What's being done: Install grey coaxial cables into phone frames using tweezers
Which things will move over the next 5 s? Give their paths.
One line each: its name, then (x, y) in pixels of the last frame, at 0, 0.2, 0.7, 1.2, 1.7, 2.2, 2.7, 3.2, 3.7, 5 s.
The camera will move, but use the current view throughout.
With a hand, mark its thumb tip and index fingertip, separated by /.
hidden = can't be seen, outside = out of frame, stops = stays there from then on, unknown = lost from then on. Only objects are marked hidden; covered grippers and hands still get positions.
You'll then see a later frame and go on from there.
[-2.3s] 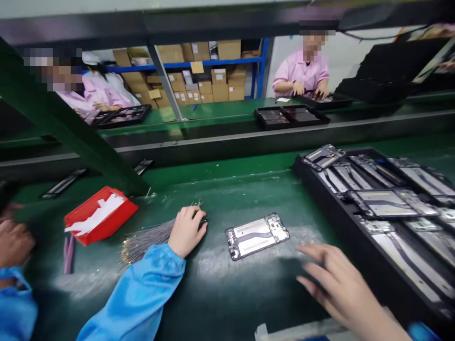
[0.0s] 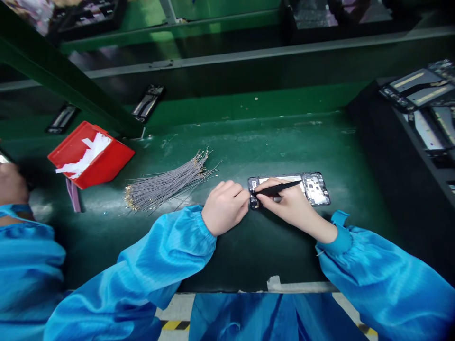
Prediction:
black phone frame: (289, 192) (288, 192) (288, 191) (288, 191) (288, 193) (273, 199) stops
black tweezers: (277, 189) (278, 189) (278, 190) (277, 199) (285, 195) (341, 198) (361, 217) (355, 216) (355, 216) (336, 218)
grey coaxial cable: (250, 196) (250, 197) (251, 197) (251, 198) (248, 198) (258, 229) (298, 214) (298, 212) (298, 213) hidden
left hand: (250, 198)/(245, 202) (249, 199)/(245, 202) (249, 198)/(245, 202) (250, 198)/(245, 203) (245, 197)/(243, 199) (260, 218)/(255, 220) (290, 217)/(284, 221) (285, 218)/(281, 222) (287, 219)/(280, 223) (289, 206)/(297, 206)
right hand: (261, 194)/(255, 195) (261, 194)/(255, 194) (260, 195)/(255, 193) (260, 198)/(254, 198) (273, 191)/(268, 191) (318, 200)/(312, 199) (330, 215)/(327, 211) (325, 217)/(321, 213) (324, 217)/(321, 212) (315, 209)/(314, 208)

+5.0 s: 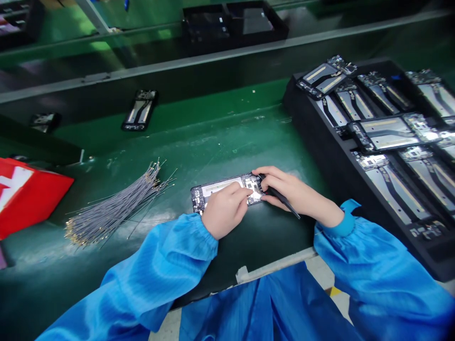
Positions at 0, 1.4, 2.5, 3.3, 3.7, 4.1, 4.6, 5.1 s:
black phone frame: (228, 193) (226, 193) (224, 194) (220, 195) (221, 197) (220, 199) (219, 200) (232, 197)
black tweezers: (282, 199) (275, 195) (270, 196) (257, 195) (261, 197) (254, 199) (252, 201) (262, 185)
left hand: (245, 198)/(254, 196) (237, 209)/(252, 204) (237, 210)/(251, 206) (236, 209)/(247, 211) (234, 202)/(240, 205) (234, 200)/(239, 202) (235, 208)/(240, 211) (234, 212)/(234, 186)
right hand: (266, 195)/(265, 194) (265, 193)/(262, 188) (258, 195)/(257, 187) (252, 195)/(250, 185) (250, 194)/(252, 185) (251, 186)/(247, 183) (253, 187)/(248, 185) (249, 184)/(257, 177)

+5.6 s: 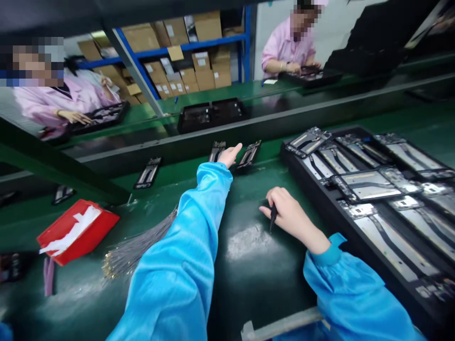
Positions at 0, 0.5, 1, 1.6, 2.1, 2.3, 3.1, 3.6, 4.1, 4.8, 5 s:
black phone frame: (217, 152) (230, 186) (244, 242) (245, 228) (247, 228) (248, 227) (247, 227) (247, 227) (246, 227) (231, 236) (230, 237)
black tweezers: (273, 216) (262, 223) (261, 163) (236, 222) (230, 226) (230, 228) (231, 226) (231, 227) (229, 245) (281, 231) (278, 234)
grey coaxial cable: hidden hidden hidden (212, 231) (216, 240) (216, 240) (216, 240) (217, 240) (217, 244) (235, 251) (244, 248)
left hand: (241, 152)/(234, 155) (228, 202)/(222, 182) (188, 226)/(187, 220) (208, 234)/(211, 235) (212, 245)/(212, 249) (212, 244)/(212, 248) (212, 243)/(210, 248) (213, 245)/(212, 249) (213, 246)/(211, 251) (224, 261)/(223, 264) (236, 257)/(234, 260)
right hand: (261, 207)/(271, 208) (253, 211)/(259, 211) (256, 164)/(256, 159) (221, 226)/(219, 224) (217, 239)/(217, 238) (217, 239)/(218, 238) (218, 236)/(218, 236) (218, 237)/(217, 237) (215, 248)/(212, 250) (263, 235)/(263, 236) (261, 239)/(260, 238)

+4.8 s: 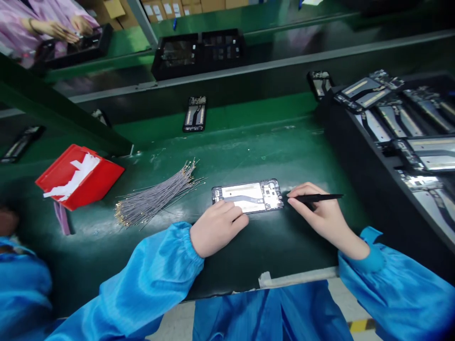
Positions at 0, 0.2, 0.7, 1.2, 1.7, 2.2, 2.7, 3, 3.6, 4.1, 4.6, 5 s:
black tweezers: (314, 198) (311, 201) (312, 198) (311, 199) (311, 200) (311, 201) (310, 205) (307, 214) (281, 198) (278, 199) (272, 194) (272, 194)
grey coaxial cable: (255, 212) (265, 210) (271, 209) (271, 208) (272, 208) (272, 209) (272, 208) (272, 209) hidden hidden hidden hidden
left hand: (244, 220)/(241, 223) (256, 218)/(253, 221) (262, 212)/(256, 217) (263, 212)/(257, 217) (262, 212)/(257, 217) (262, 212)/(257, 217) (262, 212)/(258, 217) (263, 212)/(258, 216) (259, 207)/(267, 202) (259, 215)/(273, 212) (262, 216)/(273, 210) (252, 213)/(266, 211)
right hand: (290, 200)/(289, 201) (288, 204)/(286, 203) (289, 202)/(288, 203) (288, 203)/(287, 204) (289, 205)/(287, 205) (288, 205)/(286, 205) (288, 209)/(286, 210) (288, 212)/(286, 213) (281, 203)/(265, 185) (281, 204)/(268, 186) (281, 204)/(263, 184) (278, 204)/(263, 183)

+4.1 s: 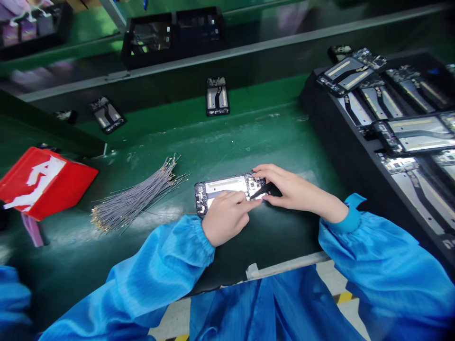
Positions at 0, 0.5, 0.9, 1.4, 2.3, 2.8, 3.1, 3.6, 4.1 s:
black phone frame: (232, 193) (233, 192) (231, 192) (228, 191) (222, 193) (222, 195) stops
black tweezers: (263, 190) (257, 186) (257, 186) (253, 181) (244, 180) (245, 183) (247, 184) (248, 182) (243, 188)
left hand: (244, 209)/(259, 204) (247, 209)/(259, 203) (237, 207)/(252, 204) (238, 207)/(252, 205) (236, 208)/(248, 210) (236, 200)/(240, 203) (236, 198)/(239, 202) (236, 198)/(238, 203) (236, 202)/(237, 207)
right hand: (266, 195)/(252, 179) (266, 195)/(247, 177) (263, 196)/(247, 176) (262, 197)/(245, 177) (255, 195)/(243, 175) (252, 199)/(247, 183) (251, 199)/(250, 183) (250, 199)/(251, 183) (254, 196)/(249, 185)

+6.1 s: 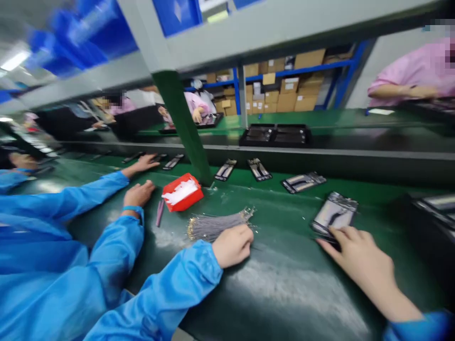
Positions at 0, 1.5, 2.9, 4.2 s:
black phone frame: (334, 216) (295, 249) (292, 248) (290, 246)
black tweezers: (327, 238) (296, 252) (296, 256) (293, 268)
left hand: (247, 244)/(250, 245) (256, 257)/(255, 264) (255, 257)/(255, 264) (258, 252)/(254, 253)
right hand: (320, 247)/(319, 237) (280, 255)/(280, 253) (281, 257)/(279, 253) (279, 265)/(275, 261)

